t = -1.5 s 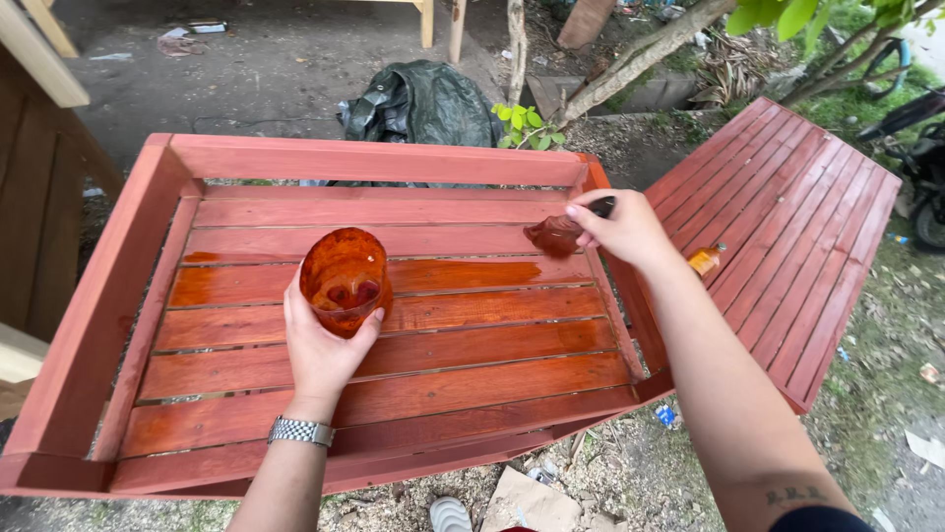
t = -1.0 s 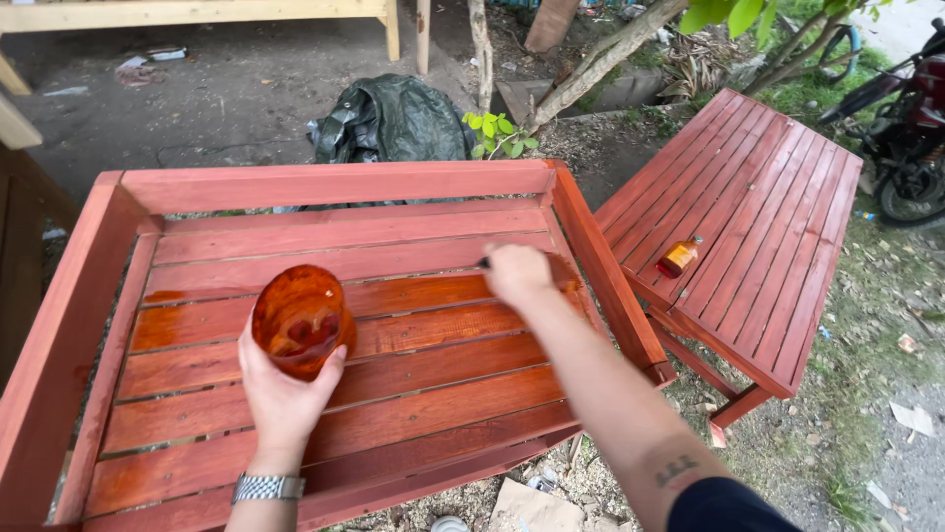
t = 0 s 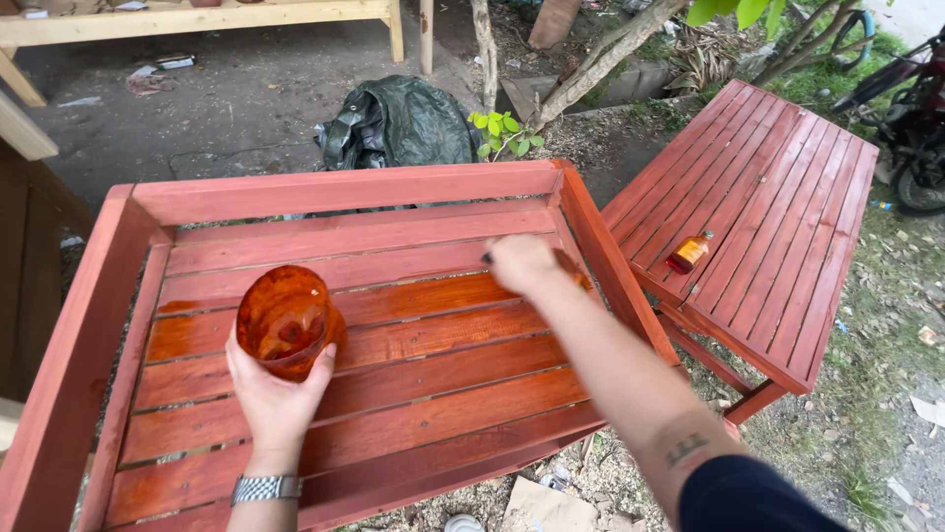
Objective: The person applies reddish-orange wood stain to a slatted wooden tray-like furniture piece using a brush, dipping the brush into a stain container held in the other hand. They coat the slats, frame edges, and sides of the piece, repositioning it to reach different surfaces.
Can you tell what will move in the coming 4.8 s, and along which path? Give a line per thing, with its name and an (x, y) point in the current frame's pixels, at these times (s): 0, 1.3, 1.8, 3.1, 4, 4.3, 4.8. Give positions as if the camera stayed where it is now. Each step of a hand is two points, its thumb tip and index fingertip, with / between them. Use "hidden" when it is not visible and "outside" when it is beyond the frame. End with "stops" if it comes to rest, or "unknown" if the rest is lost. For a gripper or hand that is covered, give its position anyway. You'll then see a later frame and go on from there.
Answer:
orange-stained plastic cup: (288, 322) (326, 309) (309, 305) (319, 274) stops
paintbrush with yellow and black handle: (534, 263) (533, 262) (489, 257) (538, 210) (521, 221) (483, 243) (520, 242)
left hand: (327, 348)/(248, 311) (362, 334)/(291, 296) (342, 337)/(277, 284) (352, 307)/(286, 259) stops
right hand: (492, 259)/(496, 256) (485, 255)/(488, 248) (468, 251)/(471, 249) (519, 202)/(534, 213) (507, 218)/(519, 222) (466, 238)/(481, 243) (485, 239)/(496, 238)

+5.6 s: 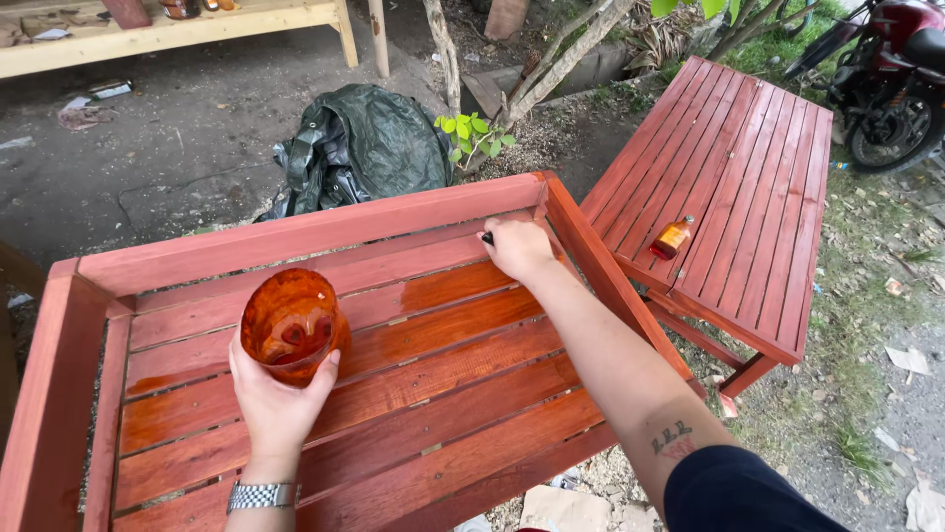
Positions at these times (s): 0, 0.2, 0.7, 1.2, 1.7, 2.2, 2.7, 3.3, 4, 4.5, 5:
orange-stained plastic cup: (294, 325) (288, 330) (285, 329) (279, 335) (253, 346) (239, 344) (244, 350) (179, 390) (191, 361) (132, 449) (143, 485)
paintbrush with yellow and black handle: (502, 241) (468, 257) (505, 247) (497, 239) (492, 227) (361, 277) (496, 233) (282, 281) (435, 234) (249, 295) (214, 333)
left hand: (333, 355)/(257, 313) (329, 358)/(252, 315) (326, 359)/(250, 321) (320, 361)/(242, 322) (300, 372)/(216, 338) (289, 365)/(194, 340) (293, 372)/(192, 344) (239, 403)/(116, 392) (250, 374)/(126, 364) (209, 443)/(37, 479) (215, 477)/(52, 522)
right hand: (478, 240)/(490, 241) (460, 251)/(472, 249) (485, 247)/(495, 245) (475, 230)/(486, 234) (477, 231)/(485, 230) (329, 243)/(343, 260) (475, 198)/(488, 220) (272, 238)/(281, 262) (431, 215)/(431, 221) (260, 285)/(252, 282) (232, 326)/(229, 329)

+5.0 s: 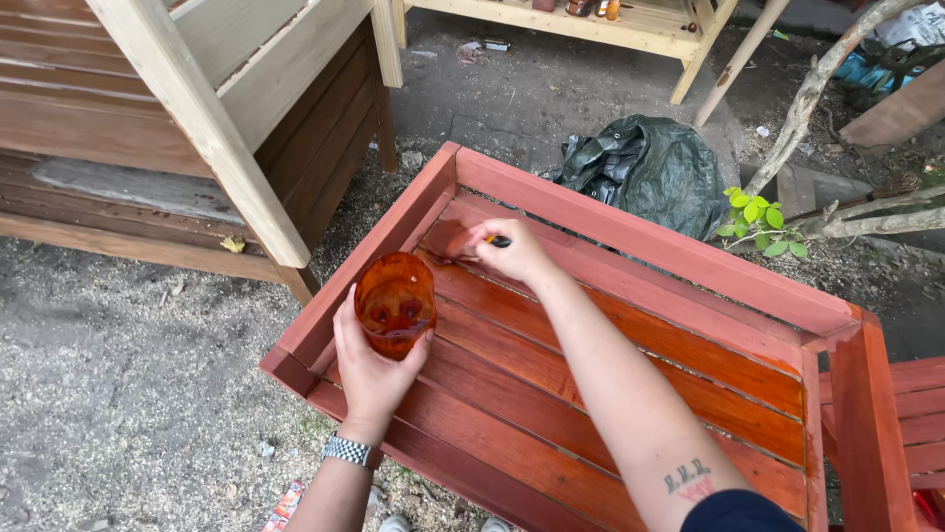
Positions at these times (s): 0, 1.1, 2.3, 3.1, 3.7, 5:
orange-stained plastic cup: (396, 303) (419, 291) (399, 284) (412, 276) (430, 267) (417, 273)
paintbrush with yellow and black handle: (467, 242) (463, 238) (468, 218) (493, 232) (560, 245) (480, 222)
left hand: (425, 332)/(354, 284) (444, 323)/(380, 270) (429, 313)/(364, 262) (438, 308)/(380, 253) (455, 299)/(397, 244) (441, 306)/(382, 250)
right hand: (479, 246)/(476, 246) (475, 241)/(469, 244) (482, 211)/(474, 214) (508, 223)/(500, 227) (579, 234)/(569, 234) (492, 220)/(483, 221)

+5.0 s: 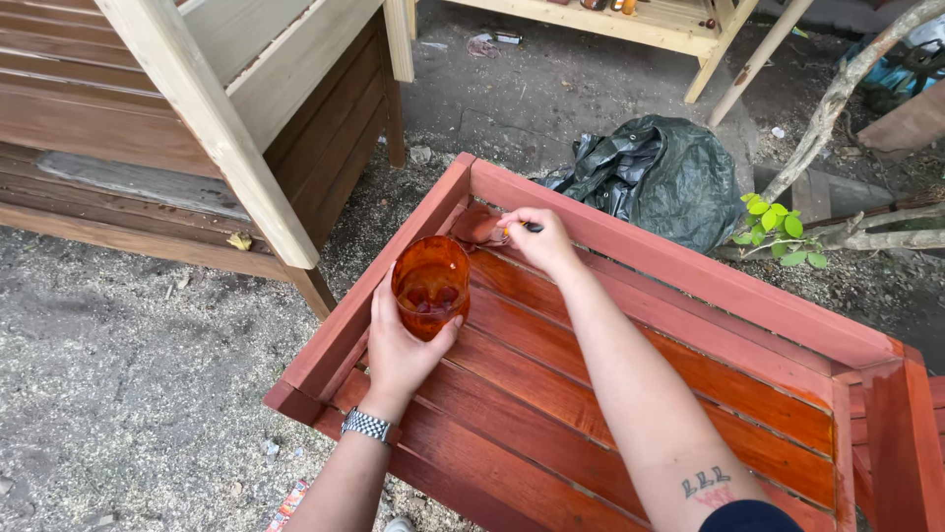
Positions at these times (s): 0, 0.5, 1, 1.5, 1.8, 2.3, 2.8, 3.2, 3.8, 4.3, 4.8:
orange-stained plastic cup: (431, 285) (431, 286) (433, 288) (438, 284) (458, 270) (471, 267) (500, 276) (544, 280) (547, 282) (514, 272) (532, 275)
paintbrush with yellow and black handle: (493, 228) (492, 225) (498, 225) (495, 225) (572, 258) (582, 242) (682, 315) (792, 323) (754, 341) (591, 250) (796, 350)
left hand: (455, 319)/(395, 261) (455, 321)/(396, 262) (457, 323)/(398, 262) (463, 316)/(404, 259) (481, 303)/(429, 243) (492, 304)/(442, 243) (519, 315)/(476, 251) (560, 318)/(524, 251) (561, 323)/(529, 256) (530, 311)/(496, 248) (548, 314)/(514, 249)
right hand: (506, 227)/(497, 227) (504, 217)/(494, 223) (520, 216)/(509, 219) (509, 229)/(505, 233) (589, 255)/(582, 260) (594, 232)/(584, 234) (713, 309)/(705, 314) (825, 322)/(814, 317) (743, 334)/(750, 333) (579, 229)/(581, 242) (807, 309)/(799, 329)

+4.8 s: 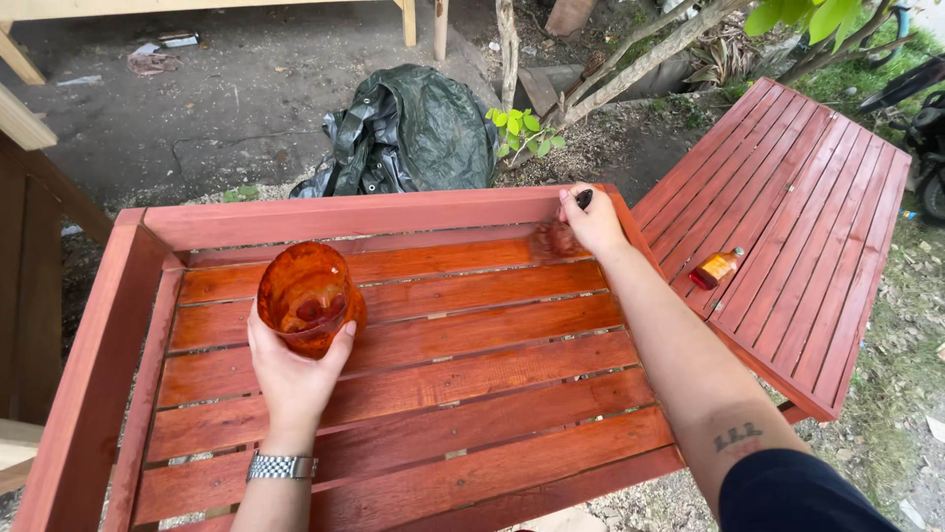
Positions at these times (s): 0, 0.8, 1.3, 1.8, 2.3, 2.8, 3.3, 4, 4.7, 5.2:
orange-stained plastic cup: (310, 299) (306, 297) (329, 289) (306, 301) (328, 285) (277, 310) (271, 313) (205, 345) (224, 377) (239, 460)
paintbrush with yellow and black handle: (567, 225) (548, 254) (533, 239) (546, 245) (551, 243) (383, 247) (581, 226) (275, 245) (401, 236) (236, 251)
left hand: (350, 325)/(272, 284) (346, 325)/(273, 285) (364, 320)/(297, 274) (346, 331)/(273, 286) (365, 314)/(295, 268) (320, 337)/(237, 297) (316, 339)/(227, 301) (262, 369)/(154, 337) (275, 402)/(161, 370) (291, 480)/(174, 454)
right hand: (558, 189)/(561, 207) (527, 258)/(532, 247) (508, 241)/(514, 234) (518, 248)/(520, 239) (542, 247)/(545, 240) (371, 243)/(383, 242) (580, 198)/(584, 209) (269, 217)/(272, 223) (390, 245)/(408, 240) (208, 218)/(226, 224)

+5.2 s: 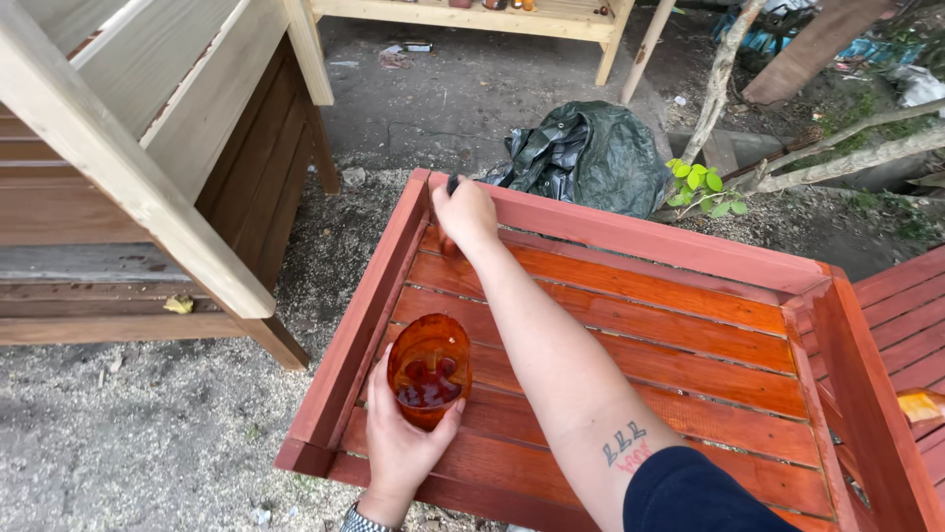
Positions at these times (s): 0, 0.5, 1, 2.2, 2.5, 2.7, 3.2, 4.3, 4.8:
orange-stained plastic cup: (430, 369) (434, 352) (439, 321) (498, 288) (575, 317) (597, 329) (624, 337) (621, 305) (614, 303)
paintbrush with yellow and black handle: (449, 216) (481, 225) (540, 265) (659, 296) (745, 351) (710, 372) (661, 370) (662, 331) (652, 342)
left hand: (458, 402)/(392, 344) (461, 388)/(396, 332) (469, 354)/(409, 301) (515, 326)/(468, 261) (569, 355)/(550, 279) (582, 364)/(579, 287) (616, 377)/(618, 302) (622, 342)/(600, 270) (605, 339)/(594, 268)
right hand: (442, 184)/(449, 193) (502, 195)/(495, 210) (563, 244)/(557, 252) (701, 302)/(683, 295) (834, 389)/(800, 371) (759, 407)/(733, 391) (661, 390)/(651, 376) (729, 370)/(701, 352) (700, 389)/(679, 359)

